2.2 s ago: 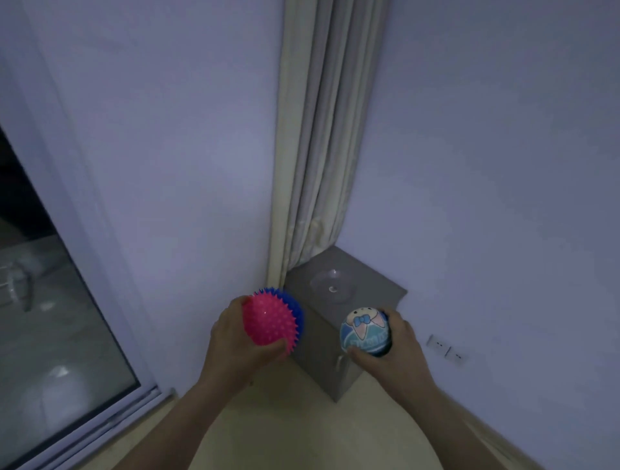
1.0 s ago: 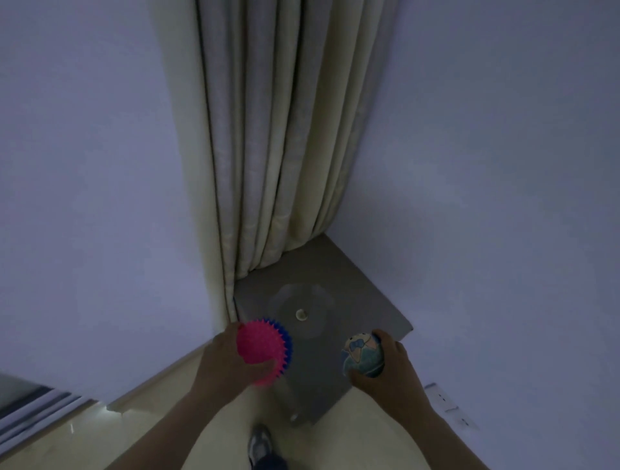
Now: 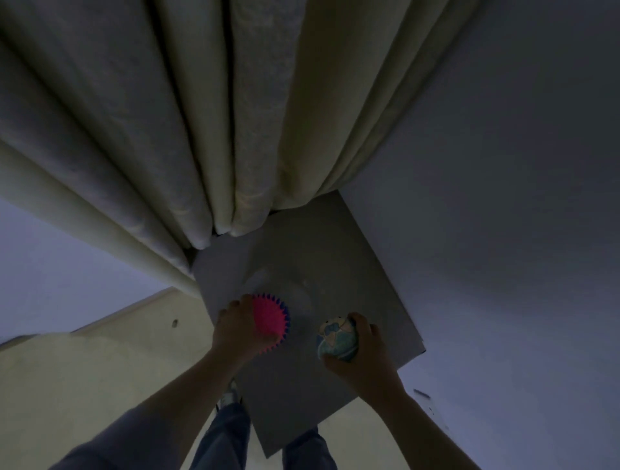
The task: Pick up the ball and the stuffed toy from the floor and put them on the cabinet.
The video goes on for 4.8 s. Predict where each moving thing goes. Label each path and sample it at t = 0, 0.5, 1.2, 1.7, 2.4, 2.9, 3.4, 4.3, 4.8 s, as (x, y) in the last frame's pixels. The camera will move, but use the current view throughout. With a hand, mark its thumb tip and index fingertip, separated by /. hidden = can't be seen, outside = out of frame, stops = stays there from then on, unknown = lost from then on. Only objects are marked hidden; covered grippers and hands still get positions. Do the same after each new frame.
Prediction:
pink and blue spiky ball: (265, 321) (264, 313) (265, 317) (261, 376) outside hidden hidden hidden hidden
light blue cartoon ball: (339, 340) (315, 312) (308, 316) (317, 347) outside hidden hidden hidden hidden
left hand: (279, 336)/(252, 301) (278, 333)/(249, 297) (282, 336)/(244, 295) (270, 371)/(228, 338) outside unknown
right hand: (322, 356)/(345, 316) (304, 329)/(322, 291) (301, 326)/(320, 286) (307, 359)/(312, 316) outside unknown

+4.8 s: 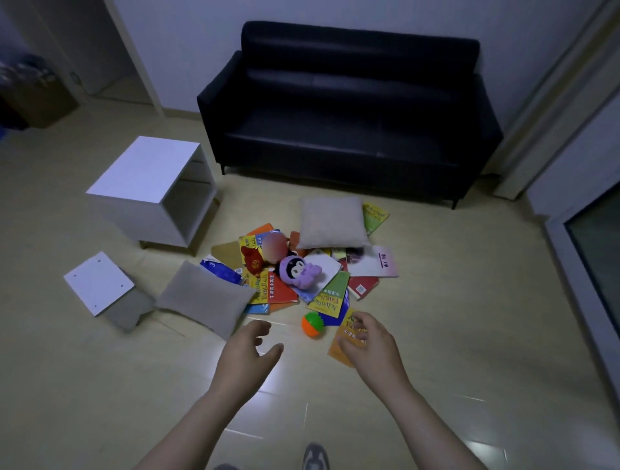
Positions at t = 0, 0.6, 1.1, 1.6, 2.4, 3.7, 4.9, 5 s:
green and orange spiky ball: (313, 325) (313, 325) (313, 325) (313, 325) (315, 322) (325, 269) (460, 461) outside
purple plush toy: (299, 272) (299, 272) (299, 272) (299, 272) (298, 271) (292, 250) (396, 301) (438, 387)
left hand: (281, 340)/(272, 321) (261, 248)/(261, 240) (274, 263)/(273, 258) (287, 279)/(285, 274) (298, 283)/(297, 278) (279, 245)/(278, 247) (361, 277)/(361, 282) (401, 349)/(403, 359)
right hand: (338, 334)/(349, 313) (309, 284)/(326, 276) (307, 285)/(322, 282) (305, 305)/(317, 302) (306, 319)/(323, 311) (315, 263)/(337, 255) (418, 447)/outside outside

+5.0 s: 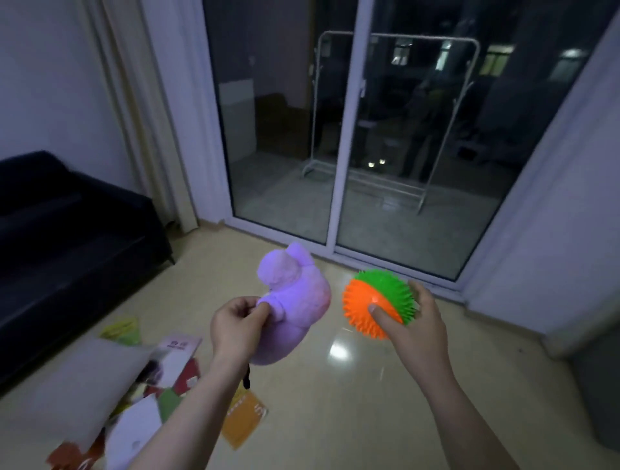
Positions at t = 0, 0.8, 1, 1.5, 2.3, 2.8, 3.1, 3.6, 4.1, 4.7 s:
green and orange spiky ball: (379, 303) outside outside outside outside outside outside outside outside outside
purple plush toy: (289, 303) (535, 270) (561, 261) outside outside outside outside outside outside outside
left hand: (264, 308)/(269, 309) (494, 269)/(497, 276) (521, 264)/(525, 269) outside outside outside outside outside outside outside
right hand: (371, 309)/(398, 280) outside outside outside outside outside outside outside outside outside

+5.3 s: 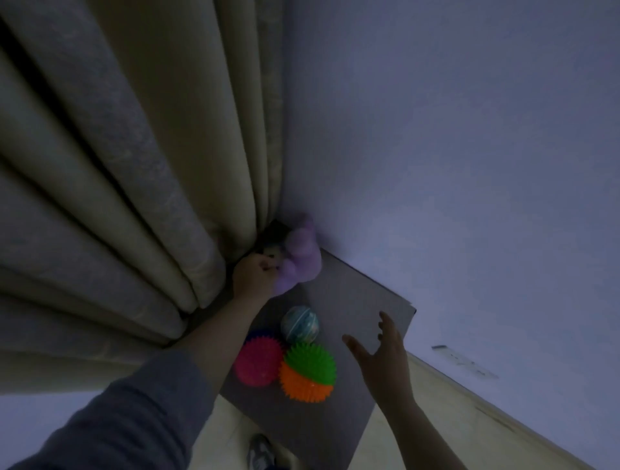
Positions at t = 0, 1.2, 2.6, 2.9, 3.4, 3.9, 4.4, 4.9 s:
purple plush toy: (289, 260) (292, 357) hidden hidden hidden hidden hidden hidden
left hand: (273, 266)/(273, 264) outside unknown
right hand: (343, 335)/(382, 308) (269, 437)/(256, 429) unknown

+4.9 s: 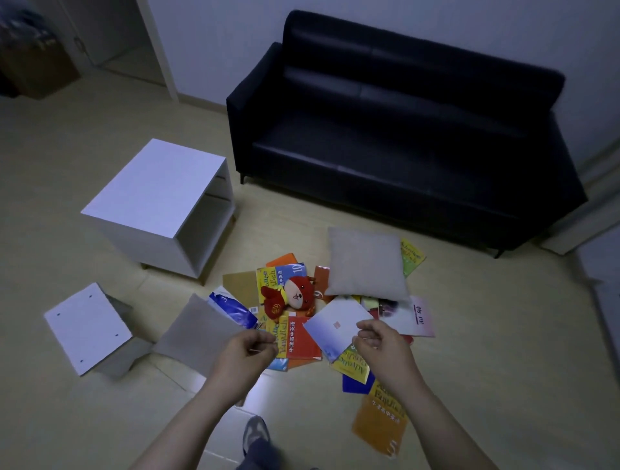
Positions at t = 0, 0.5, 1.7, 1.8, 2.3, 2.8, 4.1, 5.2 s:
red plush dog with yellow scarf: (288, 297) (288, 297) (286, 294) (286, 294) (291, 291) (319, 269) hidden hidden
left hand: (274, 344)/(279, 341) (268, 285)/(270, 283) (259, 305)/(261, 304) (259, 306)/(261, 304) (266, 304)/(269, 303) (279, 277)/(285, 276) outside unknown
right hand: (356, 336)/(357, 324) (326, 283)/(330, 278) (289, 291)/(310, 278) (290, 292)/(310, 279) (299, 289)/(315, 281) (330, 266)/(358, 260) unknown

